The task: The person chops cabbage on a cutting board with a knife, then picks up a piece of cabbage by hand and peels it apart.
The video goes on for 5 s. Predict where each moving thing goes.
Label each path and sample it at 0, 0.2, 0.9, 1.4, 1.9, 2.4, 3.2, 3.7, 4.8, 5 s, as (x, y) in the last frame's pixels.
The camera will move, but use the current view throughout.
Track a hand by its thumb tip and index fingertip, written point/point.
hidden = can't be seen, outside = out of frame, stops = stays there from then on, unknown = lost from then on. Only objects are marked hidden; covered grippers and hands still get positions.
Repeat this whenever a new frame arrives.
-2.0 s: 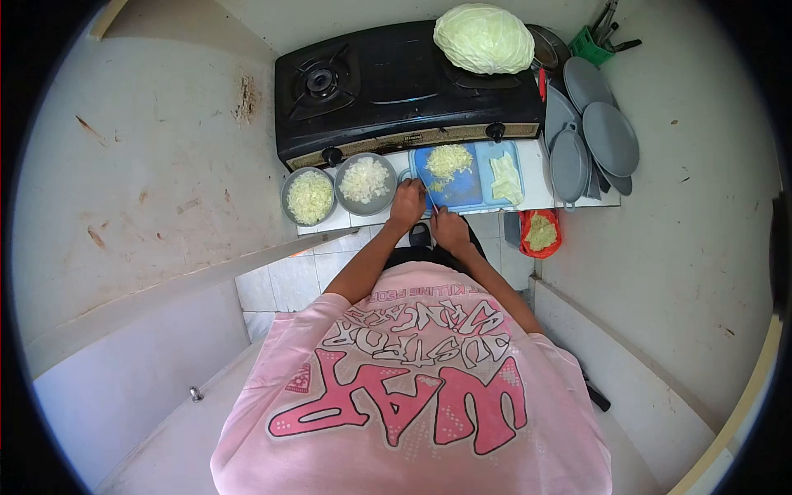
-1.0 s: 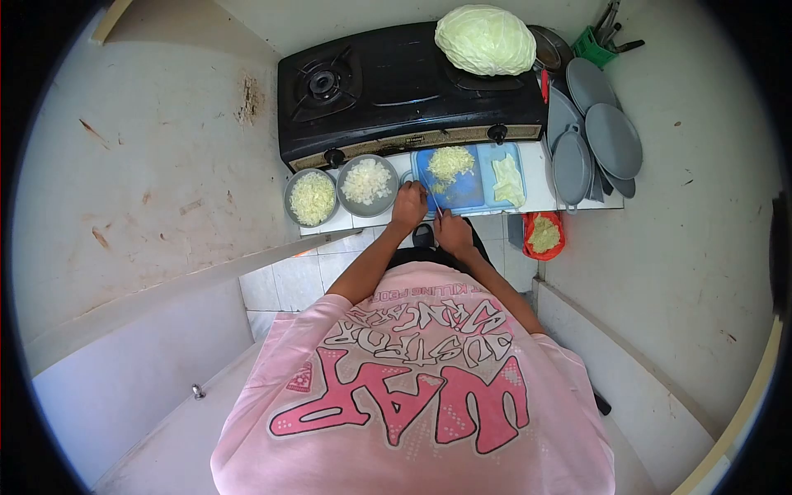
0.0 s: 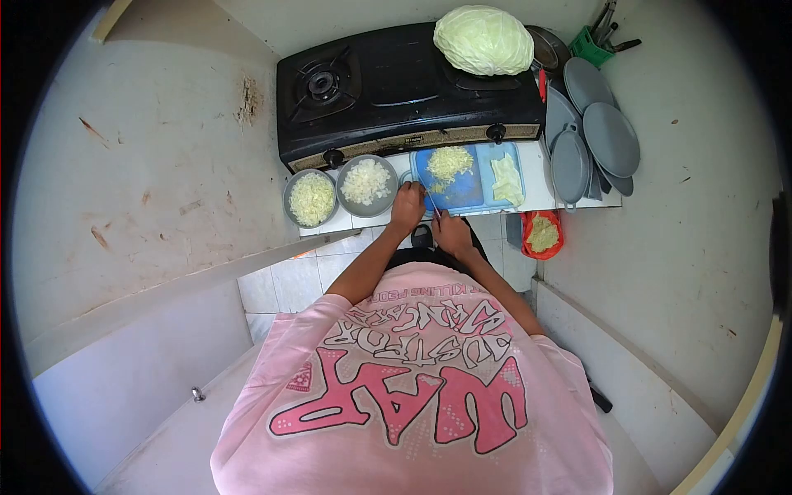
knife with dark red handle: (434, 204) (434, 204) (434, 203) (432, 204) (433, 203) (432, 204) (443, 204) (458, 189) (490, 191) (502, 199)
left hand: (420, 193)/(421, 191) (419, 194)/(420, 191) (418, 192)/(420, 191) (417, 193)/(420, 191) (419, 193)/(420, 191) (418, 193)/(419, 192) (418, 192)/(419, 183) (417, 196)/(416, 185) (427, 182)/(459, 162) (441, 180)/(462, 158)
right hand: (434, 218)/(443, 220) (434, 220)/(444, 220) (434, 218)/(444, 219) (433, 218)/(443, 220) (434, 220)/(443, 220) (433, 220)/(443, 221) (447, 221)/(456, 223) (466, 200)/(479, 203) (496, 207)/(508, 207) (503, 213)/(511, 220)

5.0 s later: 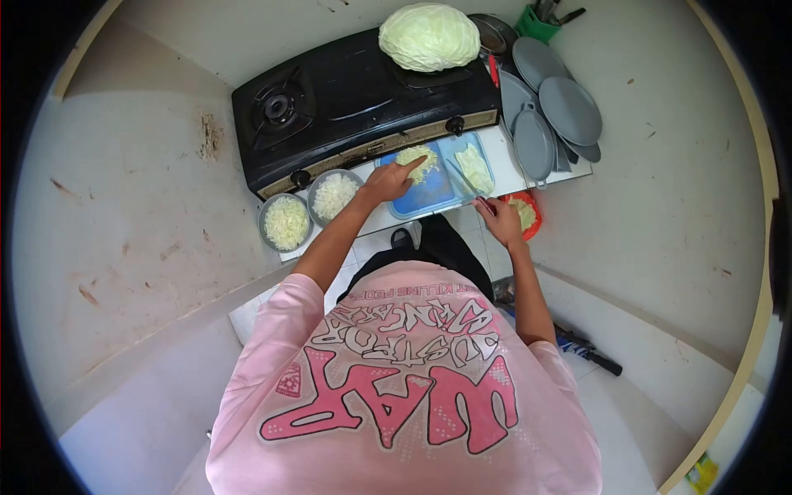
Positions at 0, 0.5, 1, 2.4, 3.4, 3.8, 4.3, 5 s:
knife with dark red handle: (471, 189) (499, 227) (506, 222) (461, 173) (484, 184) stops
piece of cabbage leaf: (473, 168) (473, 168) (473, 168) (441, 159) (461, 152) (460, 165) (460, 166) (463, 171)
left hand: (408, 181)/(425, 156) (463, 194)/(473, 187) (463, 180)/(458, 175) (447, 160)/(443, 153) (456, 146)/(455, 145) (461, 150)/(459, 150) (458, 154)/(458, 159) (456, 162)/(460, 160)
right hand: (475, 203)/(484, 208) (497, 238)/(494, 253) (506, 229)/(502, 245) (469, 195)/(477, 187) (478, 152)/(475, 138) (475, 149)/(470, 150) (477, 151)/(474, 158) (477, 158)/(474, 163)

